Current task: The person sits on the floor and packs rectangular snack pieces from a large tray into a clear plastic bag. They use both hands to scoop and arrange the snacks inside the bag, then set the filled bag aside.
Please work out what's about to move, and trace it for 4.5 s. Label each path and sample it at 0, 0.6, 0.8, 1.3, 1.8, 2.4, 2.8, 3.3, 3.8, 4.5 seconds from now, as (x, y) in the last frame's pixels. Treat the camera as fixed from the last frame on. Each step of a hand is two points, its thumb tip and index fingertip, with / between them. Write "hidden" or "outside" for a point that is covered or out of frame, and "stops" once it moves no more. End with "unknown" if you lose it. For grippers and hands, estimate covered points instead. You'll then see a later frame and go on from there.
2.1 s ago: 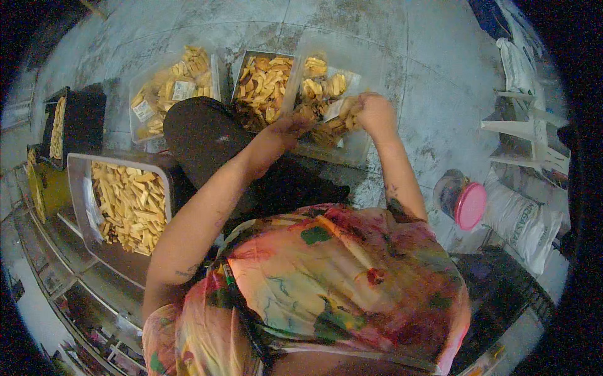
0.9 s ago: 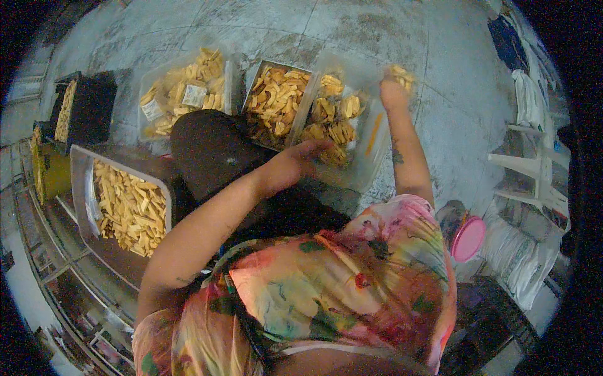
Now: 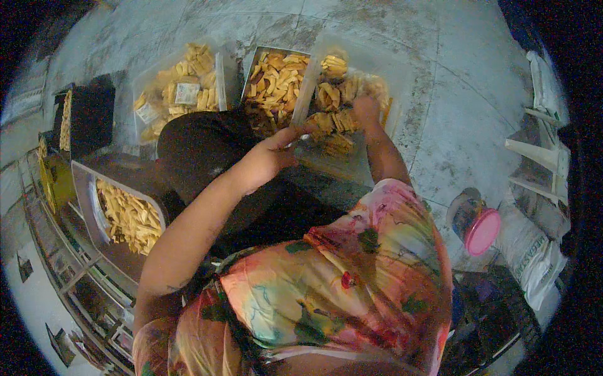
filled labelled snack bag: (374, 91) (369, 94) (374, 88) (343, 115) (318, 147) (317, 134) (318, 136) (316, 132) (320, 134) (320, 134)
left hand: (293, 165)/(313, 130) (303, 169)/(318, 138) (308, 165)/(323, 133) (266, 160)/(279, 125) (227, 159)/(242, 125) (233, 162)/(247, 130) (265, 119)/(286, 100) (264, 114)/(282, 104) (268, 118)/(282, 108) (270, 117)/(281, 107)
right hand: (360, 103)/(363, 102) (376, 85)/(379, 85) (375, 83)/(376, 84) (354, 118)/(353, 115) (316, 143)/(305, 139) (313, 130)/(315, 130) (315, 136)/(317, 130) (313, 132)/(313, 126) (325, 139)/(323, 133) (321, 138)/(321, 131)

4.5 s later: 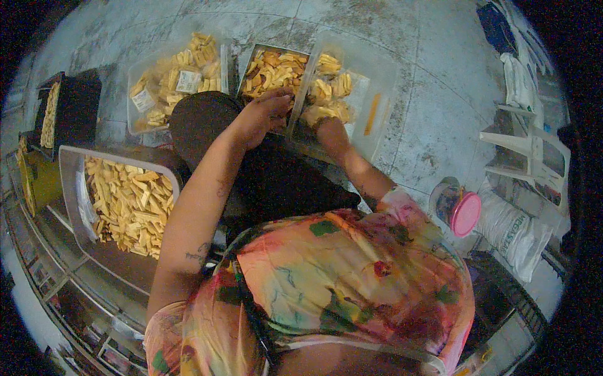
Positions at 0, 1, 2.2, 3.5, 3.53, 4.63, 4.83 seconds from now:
clear plastic bag with white label: hidden hidden hidden (88, 212) (88, 212) (116, 247) (124, 254)
left hand: (287, 98)/(293, 92) (291, 98)/(297, 92) (161, 215)/(134, 179) (135, 247)/(125, 236) (135, 247)/(126, 236) (132, 250)/(126, 241) (121, 258)/(108, 249)
right hand: (317, 128)/(316, 122) (300, 138)/(296, 130) (162, 212)/(150, 208) (94, 200)/(89, 201) (93, 202)/(88, 203) (113, 236)/(109, 226) (117, 249)/(113, 244)

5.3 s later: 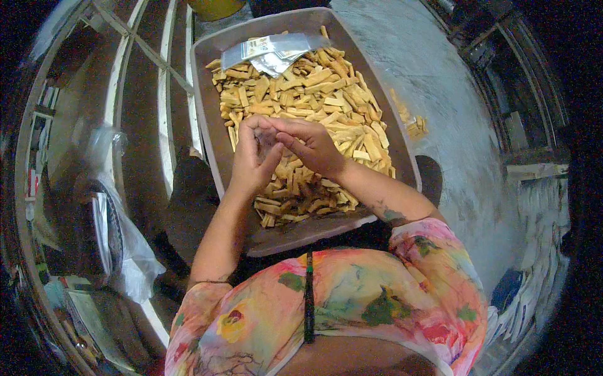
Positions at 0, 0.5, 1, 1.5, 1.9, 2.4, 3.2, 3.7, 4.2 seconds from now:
clear plastic bag with white label: (266, 139) (269, 140) (264, 123) (275, 111) (303, 141) (284, 170) (291, 182) (288, 182) (286, 171)
left hand: (276, 139)/(265, 121) (287, 143)/(279, 113) (276, 144)/(281, 119) (256, 145)/(264, 116) (319, 200)/(339, 170) (278, 166)/(272, 117) (281, 159)/(277, 120) (284, 170)/(277, 113) (286, 173)/(275, 110)
right hand: (279, 138)/(269, 127) (286, 147)/(264, 129) (300, 117)/(307, 115) (286, 148)/(275, 143) (275, 145)/(275, 139) (277, 156)/(275, 166) (268, 165)/(265, 154) (268, 167)/(264, 157) (266, 162)/(261, 150)

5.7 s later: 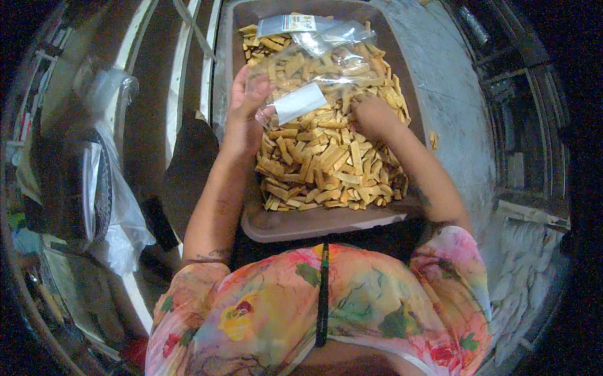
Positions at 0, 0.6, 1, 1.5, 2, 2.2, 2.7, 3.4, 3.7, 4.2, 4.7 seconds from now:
clear plastic bag with white label: (311, 77) (311, 78) (311, 78) (312, 83) (314, 79) (315, 83) (317, 84) (317, 85) (309, 81) (307, 81) (301, 86)
left hand: (260, 84)/(247, 67) (258, 80)/(245, 69) (258, 79)/(247, 69) (265, 83)/(251, 71) (265, 80)/(248, 68) (266, 80)/(249, 68) (269, 83)/(250, 69) (270, 84)/(249, 69) (266, 85)/(241, 69) (271, 87)/(240, 71) (266, 89)/(223, 72)
right hand: (358, 125)/(358, 112) (310, 114)/(301, 106) (284, 114)/(280, 107) (275, 118)/(268, 117) (312, 128)/(306, 113) (298, 138)/(293, 128) (313, 157)/(308, 146) (361, 161)/(350, 157) (367, 157)/(358, 146) (357, 125)/(354, 109) (358, 148)/(345, 119)

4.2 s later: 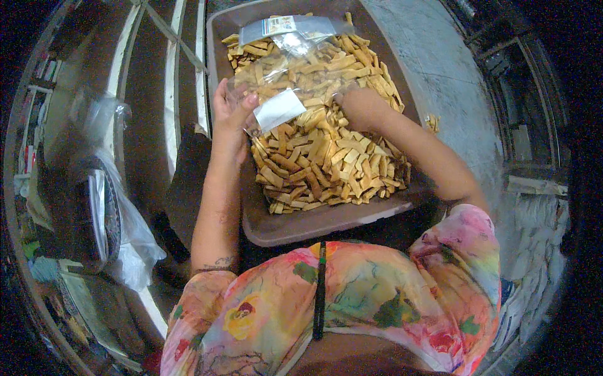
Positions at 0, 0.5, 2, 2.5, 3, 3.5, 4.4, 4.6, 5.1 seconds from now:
clear plastic bag with white label: (292, 83) (287, 88) (313, 112) (316, 110) (311, 105) (298, 98) (303, 97) (309, 99) (315, 107)
left hand: (255, 94)/(226, 82) (251, 97)/(210, 86) (281, 141)/(254, 67) (281, 144)/(253, 68) (272, 132)/(243, 65) (262, 134)/(228, 62) (277, 138)/(231, 61) (282, 142)/(241, 64) (283, 155)/(234, 67)
right hand: (352, 119)/(346, 103) (355, 142)/(339, 115) (297, 151)/(256, 98) (313, 142)/(298, 128) (331, 135)/(307, 116) (340, 133)/(323, 130) (345, 108)/(339, 100) (339, 129)/(331, 116) (333, 128)/(329, 117)

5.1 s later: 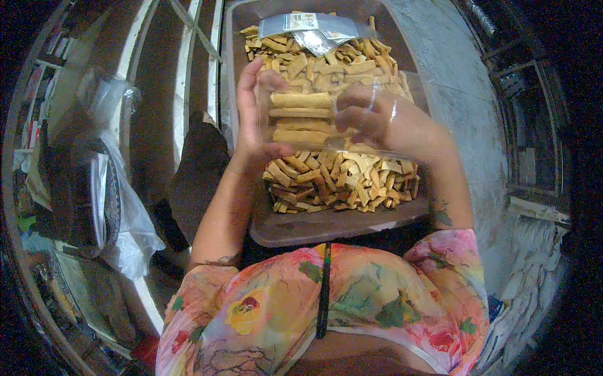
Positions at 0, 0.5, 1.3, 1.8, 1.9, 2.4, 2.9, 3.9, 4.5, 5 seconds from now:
clear plastic bag with white label: (334, 111) (317, 85) (327, 89) (326, 88) (325, 88) (324, 88) (324, 88) (321, 84) stops
handful of rectangular snack pieces: (301, 118) (271, 102) (287, 105) stops
left hand: (298, 158)/(254, 60) (249, 112)/(219, 58) (257, 101)/(240, 62) (254, 103)/(240, 62) (253, 103)/(240, 62) (253, 103)/(241, 63) (254, 103)/(242, 64) (253, 102)/(238, 62) stops
right hand: (350, 134)/(347, 122) (404, 69)/(401, 66) (292, 135)/(287, 123) (305, 111)/(294, 109) (305, 112)/(294, 113) (289, 134)/(283, 120) (293, 161)/(295, 151) (285, 189)/(276, 180) (261, 142)/(261, 136) (274, 157)/(272, 146)

